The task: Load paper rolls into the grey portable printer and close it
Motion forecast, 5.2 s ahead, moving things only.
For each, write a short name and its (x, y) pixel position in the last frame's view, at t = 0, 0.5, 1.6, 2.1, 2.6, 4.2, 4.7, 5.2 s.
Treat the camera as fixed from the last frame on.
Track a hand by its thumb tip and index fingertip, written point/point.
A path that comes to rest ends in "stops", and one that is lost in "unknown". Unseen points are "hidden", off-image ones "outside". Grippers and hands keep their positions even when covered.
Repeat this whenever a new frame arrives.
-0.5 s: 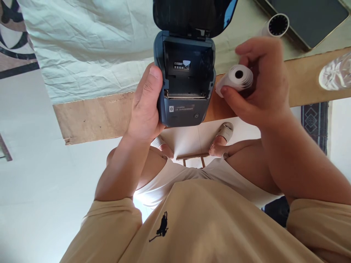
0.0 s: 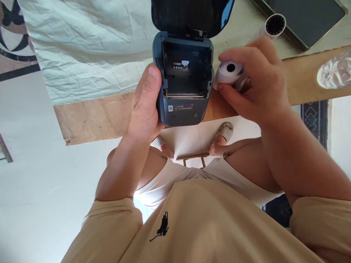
grey portable printer: hidden (179, 84) (182, 79) (186, 78) (188, 82) (188, 83) (193, 80) (188, 83)
short white paper roll with small core: (229, 75) (197, 62) (186, 81) (189, 81) (190, 108) (185, 109) (189, 88) (191, 75)
right hand: (224, 90)/(219, 60) (198, 74)/(197, 54) (193, 114)/(194, 104) unknown

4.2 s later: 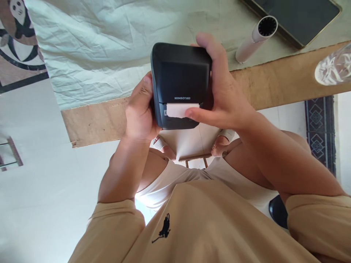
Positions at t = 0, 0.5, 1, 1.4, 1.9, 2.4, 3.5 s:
grey portable printer: (181, 85) (185, 82) (181, 85) (184, 89) (176, 87) (172, 80) (172, 78)
short white paper roll with small core: (182, 110) (185, 89) (186, 77) (187, 87) (202, 68) (229, 68) (198, 118)
left hand: (143, 63)/(163, 90) (148, 65)/(177, 74) (153, 72)/(177, 77) (158, 80)/(176, 86) (158, 75)/(173, 83) (153, 85)/(143, 56) (199, 122)/(187, 100)

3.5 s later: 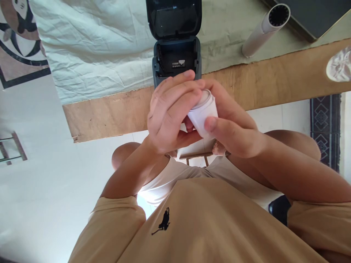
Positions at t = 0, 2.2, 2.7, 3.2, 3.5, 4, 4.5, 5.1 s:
short white paper roll with small core: (202, 113) (184, 95) (188, 107) (198, 107) (205, 100) (208, 111) (205, 109) (208, 114)
left hand: (202, 118)/(191, 95) (187, 100)/(178, 84) (198, 123)/(199, 97) (195, 126)/(203, 103) (197, 117)/(201, 81) (149, 106)/(157, 89) (209, 136)/(190, 115) (206, 129)/(191, 129)
right hand: (203, 128)/(187, 103) (235, 92)/(233, 100) (193, 122)/(188, 104) (190, 127)/(195, 114) (196, 121)/(197, 105) (203, 125)/(193, 106) (196, 130)/(214, 107) (202, 114)/(204, 126)

